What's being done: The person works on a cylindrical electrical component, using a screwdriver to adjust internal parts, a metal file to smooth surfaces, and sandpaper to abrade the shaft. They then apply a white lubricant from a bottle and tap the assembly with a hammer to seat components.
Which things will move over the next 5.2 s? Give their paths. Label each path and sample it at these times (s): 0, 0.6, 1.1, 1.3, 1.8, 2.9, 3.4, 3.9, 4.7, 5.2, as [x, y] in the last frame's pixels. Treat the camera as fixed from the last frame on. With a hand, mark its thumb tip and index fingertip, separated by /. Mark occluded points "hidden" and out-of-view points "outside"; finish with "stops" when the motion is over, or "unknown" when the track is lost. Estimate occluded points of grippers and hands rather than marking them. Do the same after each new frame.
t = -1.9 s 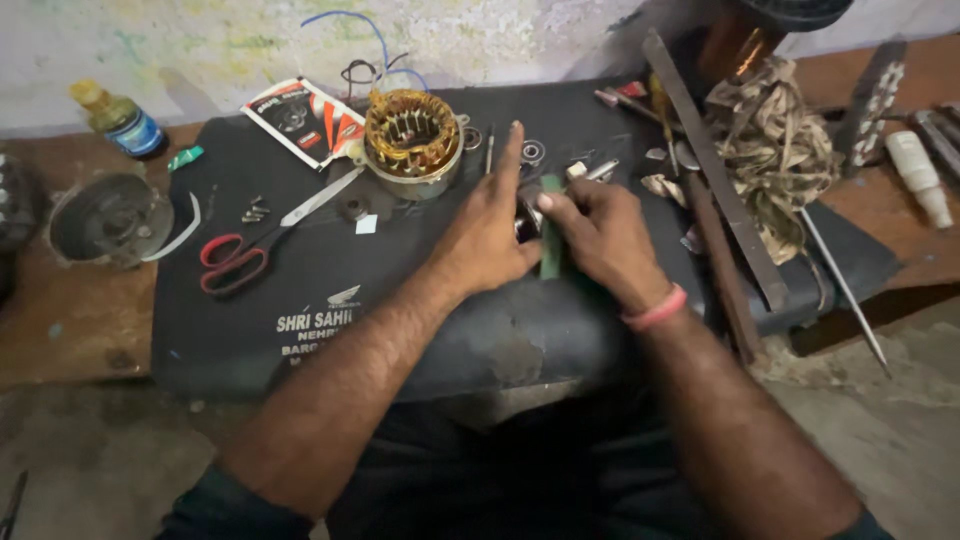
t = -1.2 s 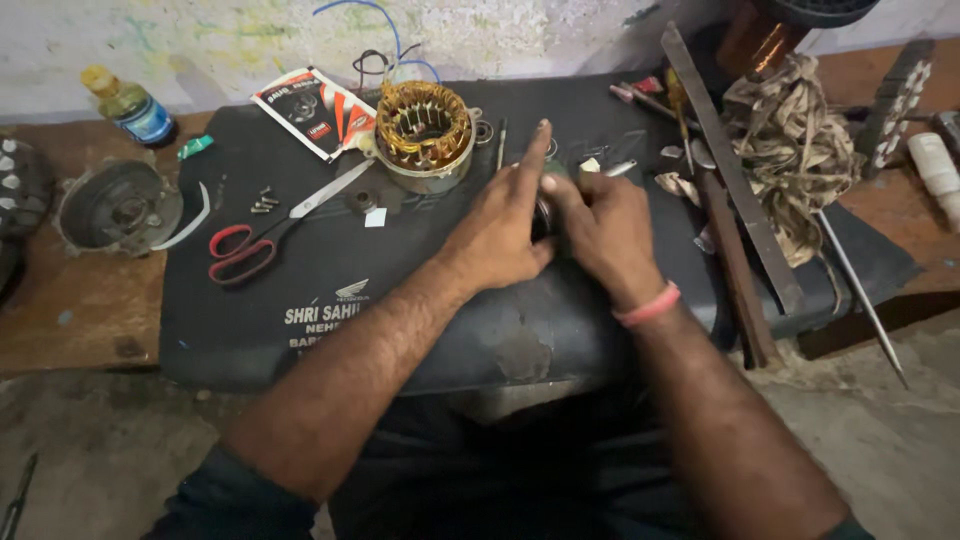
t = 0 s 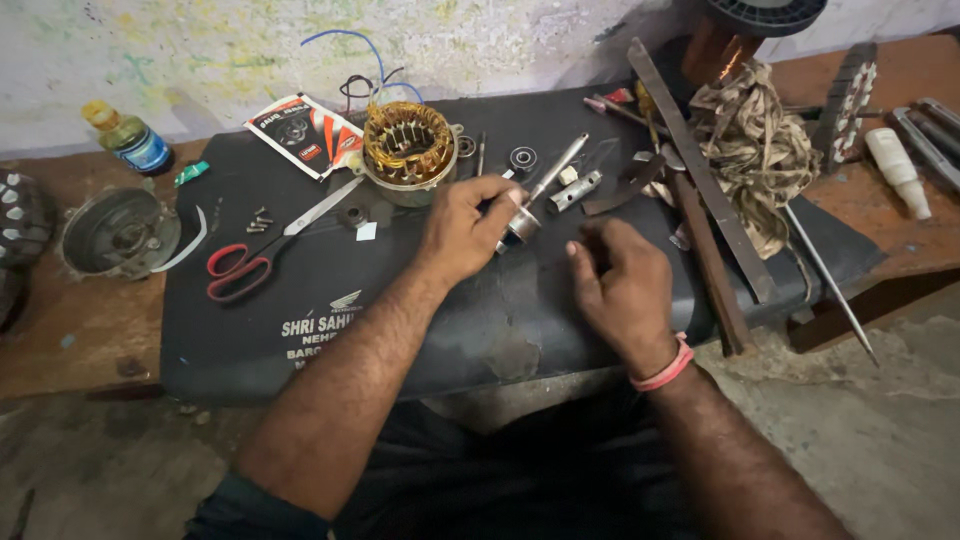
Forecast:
red-and-black handled scissors: [279, 241] [279, 241] [279, 241] [290, 242] [278, 167] [689, 200] [683, 218] [709, 213] [632, 210] [637, 258]
left hand: [518, 198]/[521, 192] [519, 198]/[520, 197] [442, 187]/[432, 156] [320, 225]/[310, 199] [274, 210]/[267, 195] [551, 244]/[509, 186] [521, 222]/[510, 169] [463, 192]/[469, 152] [385, 194]/[488, 127] [407, 248]/[488, 118]
right hand: [573, 244]/[585, 228] [569, 249]/[584, 242] [538, 285]/[547, 204] [541, 286]/[558, 200] [553, 271]/[575, 212] [676, 170]/[657, 153] [600, 199]/[580, 171] [602, 214]/[579, 187] [549, 242]/[527, 215] [560, 295]/[521, 257]

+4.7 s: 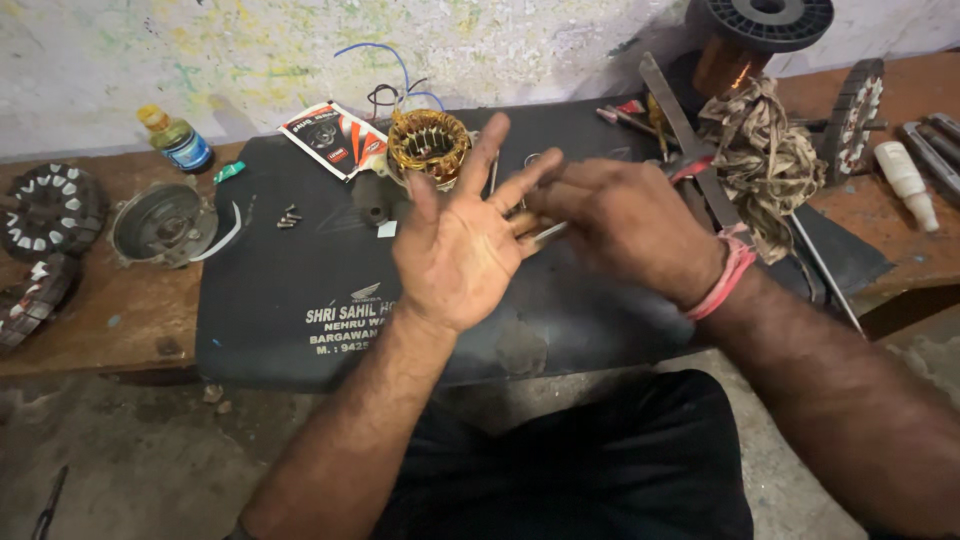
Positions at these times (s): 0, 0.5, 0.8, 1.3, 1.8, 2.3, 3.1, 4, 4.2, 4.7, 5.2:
metal rotor with shaft: [539, 208] [539, 208] [539, 208] [539, 208] [539, 208] [539, 208] [539, 208] [539, 208] [539, 208] [525, 203] [520, 202]
red-and-black handled scissors: [630, 195] [634, 239] [638, 241] [645, 241] [667, 200] [666, 202] [655, 218] [674, 163] [723, 186] [650, 198] [632, 196]
left hand: [406, 178]/[502, 123] [424, 219]/[502, 113] [464, 261]/[505, 107] [504, 299]/[501, 102] [568, 368]/[518, 163] [572, 368]/[524, 154] [515, 297]/[488, 126] [501, 226]/[476, 191] [537, 247]/[495, 153] [539, 236]/[524, 174] [543, 235]/[527, 170]
right hand: [557, 232]/[536, 206] [565, 282]/[529, 244] [558, 258]/[553, 246] [566, 249]/[575, 229] [580, 239]/[564, 208] [583, 245]/[563, 217] [548, 267]/[562, 231] [629, 133]/[634, 148] [615, 168]/[587, 131] [562, 196]/[546, 179] [556, 207]/[547, 192]

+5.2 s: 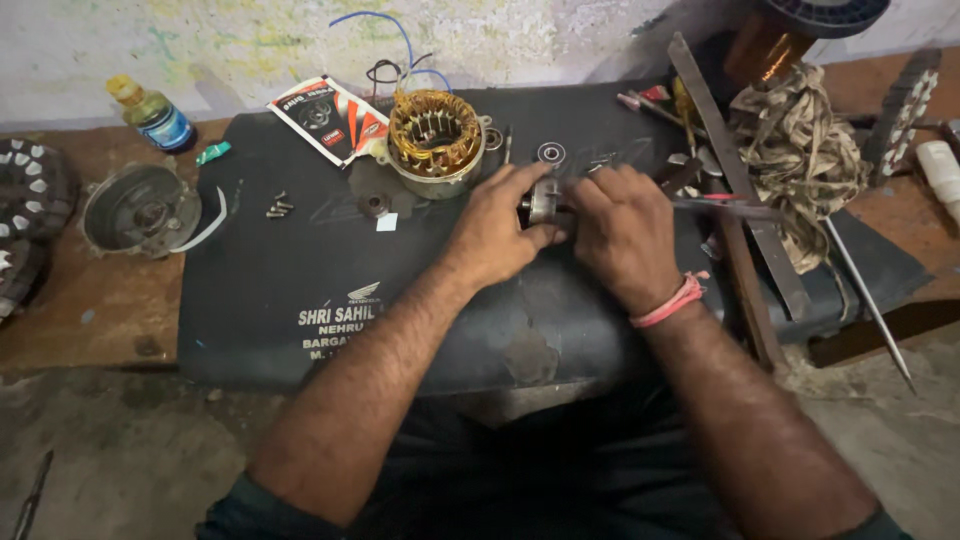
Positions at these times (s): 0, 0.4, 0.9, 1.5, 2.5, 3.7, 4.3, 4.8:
red-and-black handled scissors: [678, 204] [680, 198] [680, 196] [676, 197] [679, 176] [679, 198] [666, 193] [680, 201]
right hand: [578, 205]/[569, 190] [575, 205]/[575, 191] [571, 210]/[567, 188] [559, 210]/[557, 175] [579, 182]/[555, 152] [550, 224]/[552, 202] [537, 218]/[541, 173] [542, 215]/[564, 209]

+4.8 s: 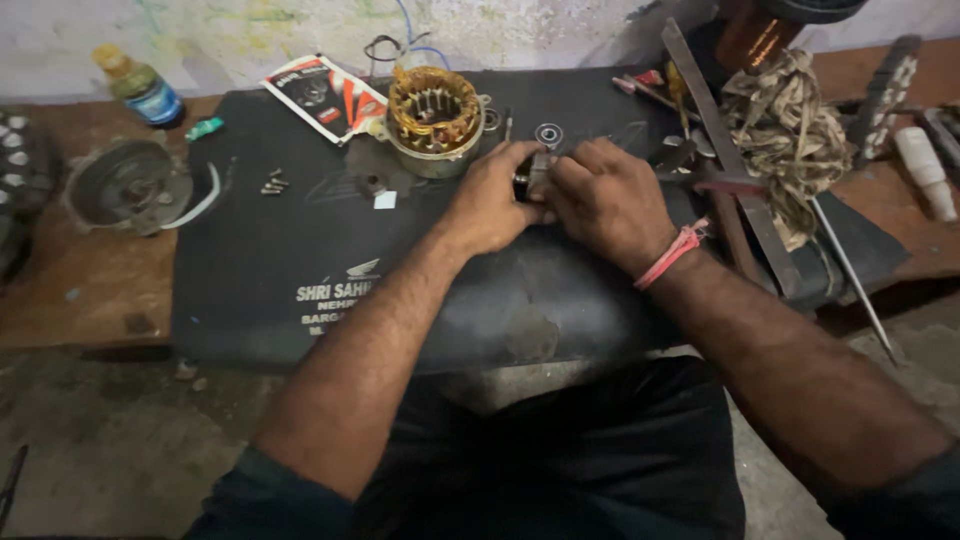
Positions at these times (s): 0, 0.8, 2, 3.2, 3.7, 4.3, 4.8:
red-and-black handled scissors: [675, 180] [659, 181] [662, 164] [676, 183] [668, 184] [674, 191] [699, 108]
right hand: [540, 195]/[561, 189] [535, 195]/[543, 163] [566, 176]/[556, 156] [580, 167]/[564, 156] [542, 214]/[542, 155] [554, 217]/[556, 207] [575, 121]/[564, 96]

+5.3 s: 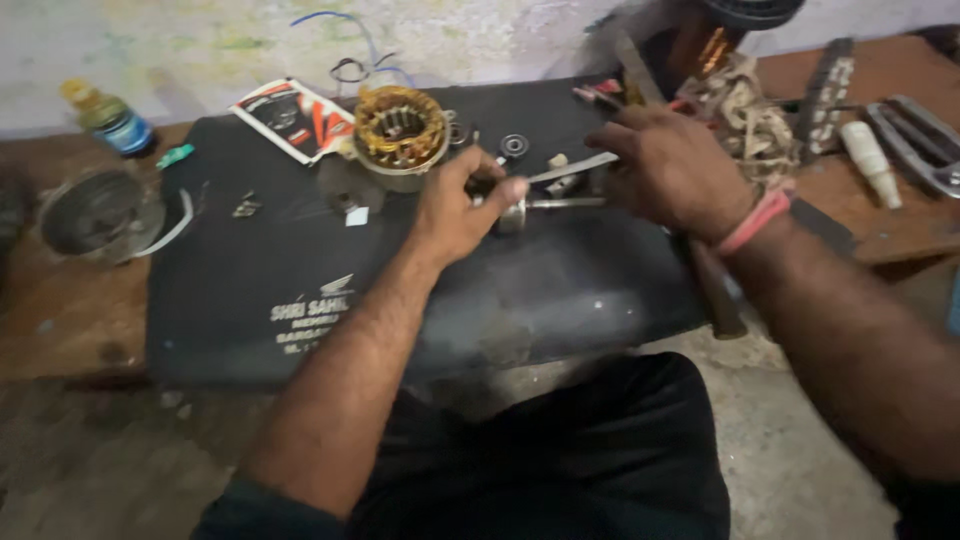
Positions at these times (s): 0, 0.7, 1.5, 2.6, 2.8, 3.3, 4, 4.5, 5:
red-and-black handled scissors: [630, 152] [664, 146] stops
small white plastic bottle: [864, 148] [873, 160] [615, 111] [549, 144] [566, 136] [559, 142] [571, 175] [581, 167] [590, 158]
white nozzle cap: [886, 189] [808, 131] [685, 40] [572, 92] [572, 74] [566, 82] hidden hidden [592, 92]
left hand: [518, 186]/[499, 182] [508, 172]/[505, 157] [482, 165]/[478, 147] [508, 188]/[507, 152] [512, 167]/[491, 116] [584, 64]/[584, 36] [620, 33]/[623, 43] outside/[577, 23] [590, 125]/[614, 74]
right hand: [608, 189]/[598, 142] [873, 186]/[903, 176] [681, 23]/[678, 30] [530, 160]/[541, 142] [556, 145]/[566, 116] [552, 162]/[553, 131] [558, 192]/[548, 197] [544, 166]/[575, 116] [587, 176]/[565, 169]

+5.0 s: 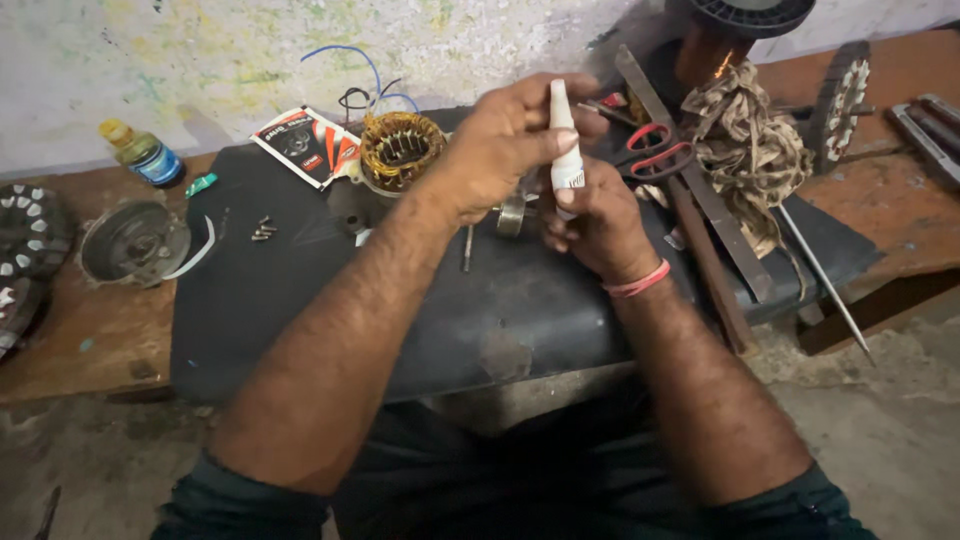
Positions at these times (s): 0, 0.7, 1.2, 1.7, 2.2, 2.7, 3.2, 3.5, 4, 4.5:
red-and-black handled scissors: [627, 164] [627, 164] [627, 164] [627, 164] [627, 164] [627, 164] [627, 164] [627, 164] [595, 167] [621, 121]
small white plastic bottle: [567, 174] [559, 170] [561, 174] [562, 173] [555, 169] [550, 169] [564, 151] [528, 151] [475, 164] [486, 174]
white nozzle cap: [561, 110] [550, 103] [554, 112] [556, 110] [549, 101] [549, 95] [388, 224] [369, 228] [336, 234] [336, 234]
left hand: [566, 141]/[587, 89] [577, 127]/[557, 93] [566, 111]/[560, 85] [555, 134]/[577, 77] [567, 129]/[549, 100] [562, 127]/[552, 109] [394, 243]/[388, 209] [441, 203]/[414, 134] [495, 176]/[483, 155] [503, 182]/[498, 167]
right hand: [566, 191]/[546, 185] [540, 183]/[536, 162] [542, 184]/[541, 165] [551, 185]/[537, 160] [542, 183]/[532, 163] [535, 186]/[533, 156] [544, 169]/[561, 142] [519, 176]/[535, 146] [611, 194]/[614, 138] [672, 99]/[673, 90]

